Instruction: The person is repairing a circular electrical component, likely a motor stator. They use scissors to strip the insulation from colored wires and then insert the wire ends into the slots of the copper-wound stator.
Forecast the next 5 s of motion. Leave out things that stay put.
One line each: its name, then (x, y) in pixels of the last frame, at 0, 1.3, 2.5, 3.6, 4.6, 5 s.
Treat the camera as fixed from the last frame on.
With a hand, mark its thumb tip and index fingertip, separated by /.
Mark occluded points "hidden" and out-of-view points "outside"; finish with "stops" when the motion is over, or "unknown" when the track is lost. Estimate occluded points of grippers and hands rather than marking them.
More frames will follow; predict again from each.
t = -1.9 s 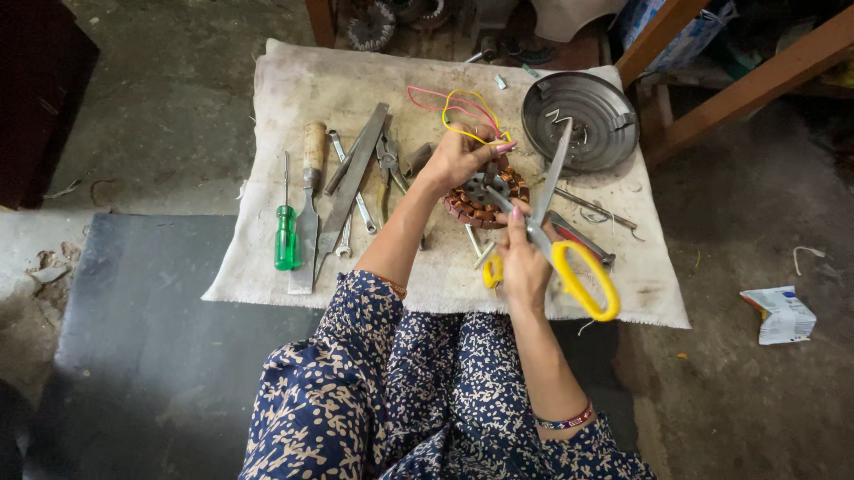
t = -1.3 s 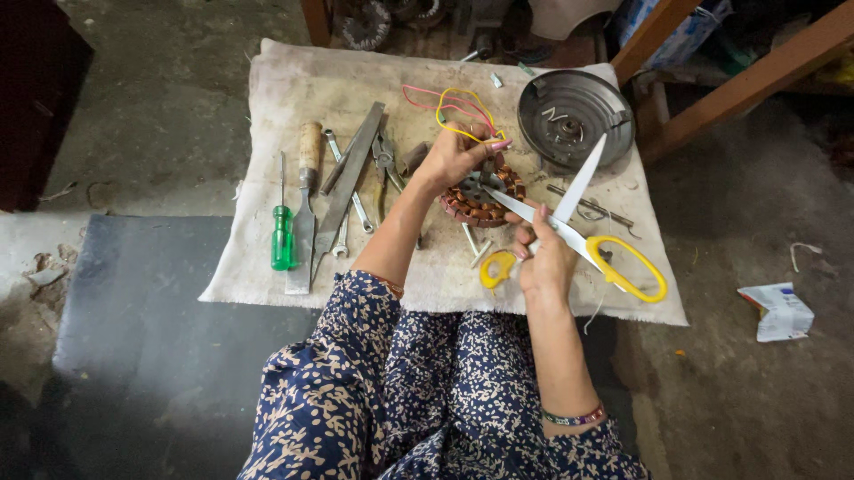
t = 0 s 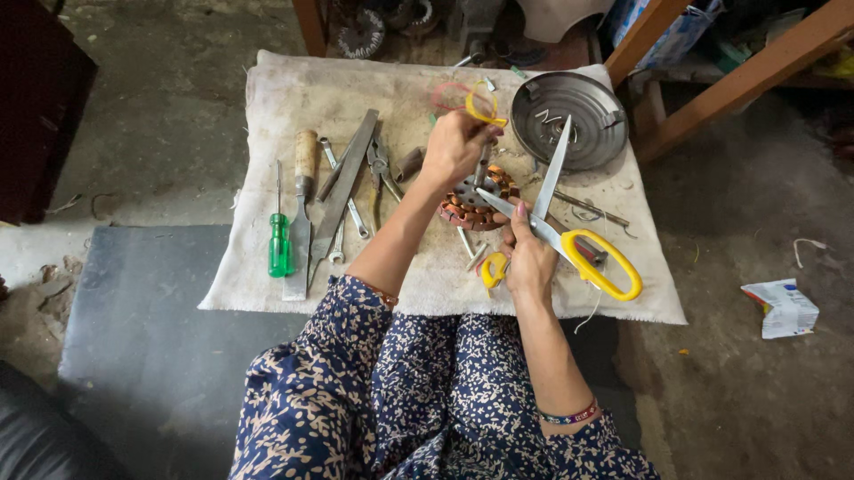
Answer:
yellow-handled scissors: (538, 224) (547, 228) (574, 219) (565, 218) (568, 209) (557, 215)
red and yellow wires: (474, 105) (492, 106) (494, 104) (492, 103) (481, 105) (483, 129)
right hand: (521, 205)/(510, 201) (531, 209)/(518, 202) (560, 200)/(554, 204) (552, 199)/(543, 201) (555, 189)/(539, 195) (542, 198)/(538, 200)

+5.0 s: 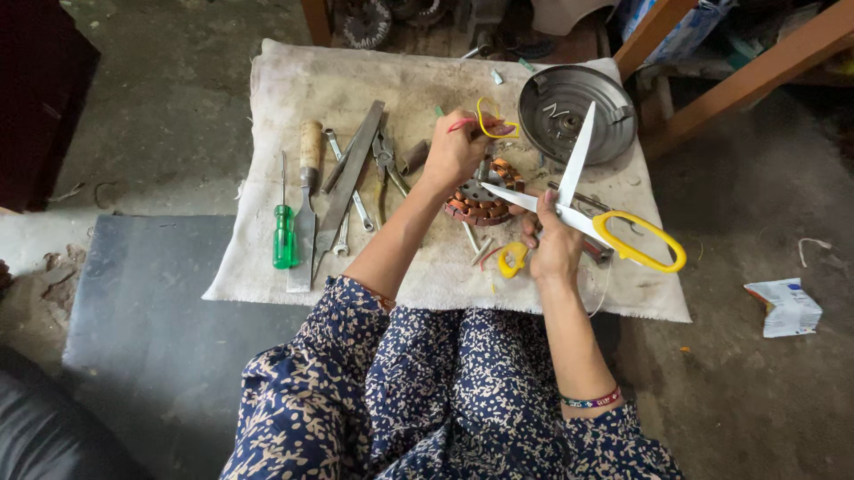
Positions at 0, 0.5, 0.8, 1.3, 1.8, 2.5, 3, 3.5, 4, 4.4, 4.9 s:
yellow-handled scissors: (562, 211) (570, 207) (574, 208) (588, 181) (562, 181) stops
red and yellow wires: (488, 123) (482, 100) (485, 100) (494, 100) (494, 97) (499, 97) (500, 98) (497, 97) (538, 128) (553, 182) (553, 182)
left hand: (501, 131)/(503, 122) (503, 130)/(493, 138) (507, 130)/(493, 142) (510, 131)/(495, 142) (508, 128)/(496, 140) (509, 129)/(497, 140) (510, 128)/(498, 133) (507, 128)/(496, 132) (521, 145)/(516, 138) (483, 156)/(472, 130) (464, 181)/(449, 153)
right hand: (547, 193)/(543, 195) (560, 186)/(544, 188) (563, 189)/(542, 194) (566, 187)/(572, 192) (544, 189)/(553, 192) (468, 182)/(489, 182) (477, 183)/(492, 179) (472, 182)/(489, 176) (484, 183)/(496, 180) (488, 190)/(490, 181) (487, 199)/(494, 202)

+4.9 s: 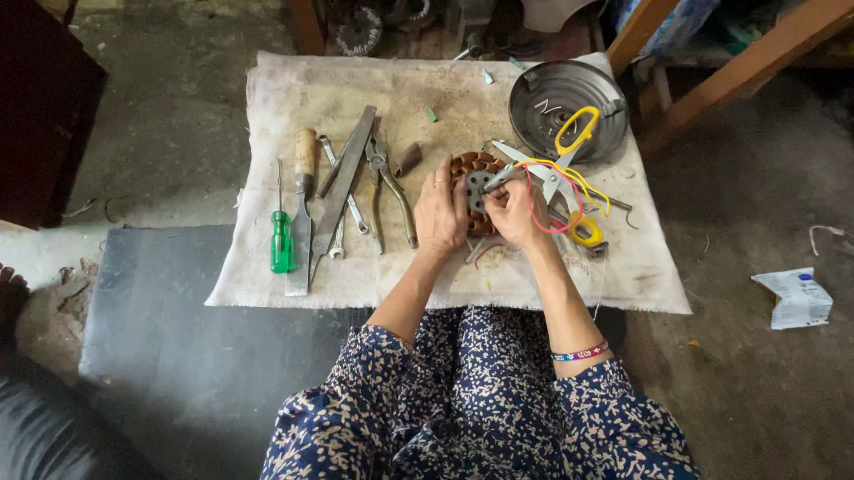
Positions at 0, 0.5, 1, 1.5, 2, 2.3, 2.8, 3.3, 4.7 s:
red and yellow wires: (552, 187) (552, 187) (552, 187) (552, 187) (514, 153) (493, 136) (503, 127) (525, 107) (526, 150)
left hand: (462, 181)/(446, 154) (460, 178)/(444, 155) (464, 177)/(448, 156) (461, 178)/(447, 157) (469, 178)/(445, 174) (489, 196)/(466, 187) (484, 195)/(473, 188) (486, 198)/(477, 191) (482, 204)/(473, 199)
right hand: (486, 198)/(494, 201) (481, 195)/(490, 199) (485, 193)/(494, 196) (484, 194)/(491, 194) (496, 156)/(503, 129) (489, 142)/(499, 135) (493, 147)/(504, 148) (508, 141)/(519, 135) (505, 164)/(513, 157)

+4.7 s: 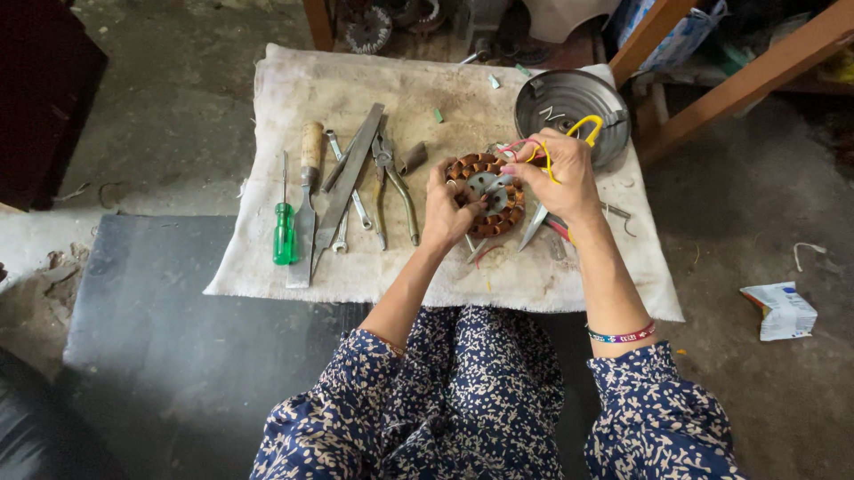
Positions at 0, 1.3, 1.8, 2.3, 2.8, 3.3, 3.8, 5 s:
red and yellow wires: (531, 153) (519, 153) (528, 140) (528, 153) (528, 153) (528, 153) (528, 153) (469, 127)
left hand: (481, 208)/(472, 202) (484, 211)/(462, 195) (479, 208)/(470, 200) (457, 199)/(451, 167) (452, 183)/(444, 165) (460, 186)/(443, 163) (514, 192)/(507, 155) (509, 152)/(498, 146)
right hand: (507, 168)/(515, 162) (500, 169)/(509, 167) (507, 164)/(516, 168) (490, 221)/(495, 221) (486, 212)/(477, 198) (485, 207)/(480, 201) (491, 209)/(492, 192) (468, 207)/(468, 207)

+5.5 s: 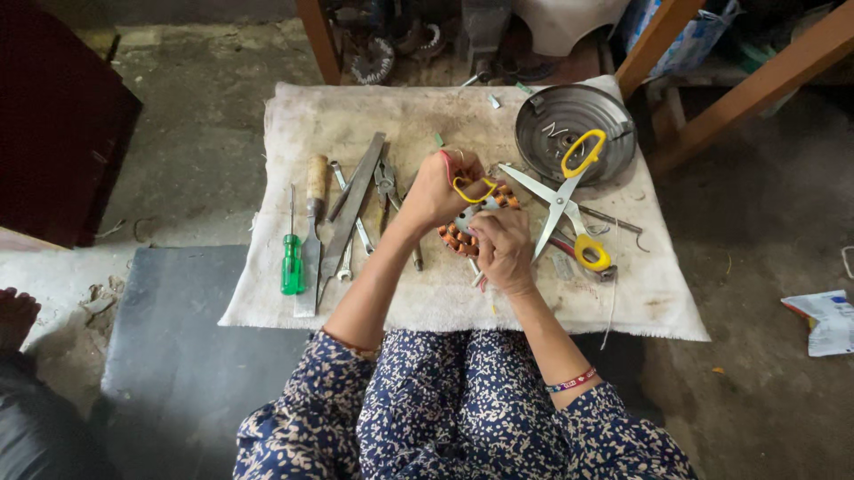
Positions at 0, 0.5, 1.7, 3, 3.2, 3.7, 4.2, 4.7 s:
red and yellow wires: (467, 181) (466, 171) (476, 194) (501, 196) (483, 187) (493, 185) (503, 181) (480, 184)
left hand: (496, 184)/(474, 183) (493, 178)/(491, 165) (493, 191)/(495, 185) (486, 189)/(498, 179) (495, 189)/(489, 180) (504, 196)/(499, 181) (514, 197)/(509, 186) (501, 201)/(510, 196)
right hand: (476, 226)/(473, 224) (479, 222)/(477, 222) (461, 231)/(487, 224) (476, 222)/(486, 221) (466, 227)/(492, 221) stops

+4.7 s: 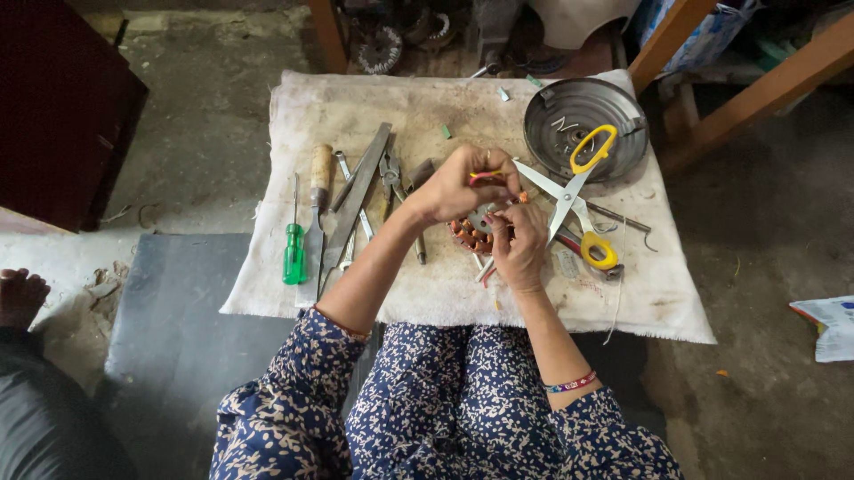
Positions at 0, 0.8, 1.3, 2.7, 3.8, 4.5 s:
red and yellow wires: (486, 177) (522, 192) (507, 203) (517, 194) (511, 224) (503, 224)
left hand: (507, 196)/(516, 191) (532, 185)/(532, 177) (542, 192)/(530, 177) (514, 239)/(505, 230) (506, 226)/(501, 221) (499, 219)/(495, 219)
right hand: (487, 213)/(501, 217) (506, 214)/(509, 216) (503, 225)/(509, 228) (529, 236)/(532, 233) (515, 223)/(525, 234) (508, 224)/(515, 220)

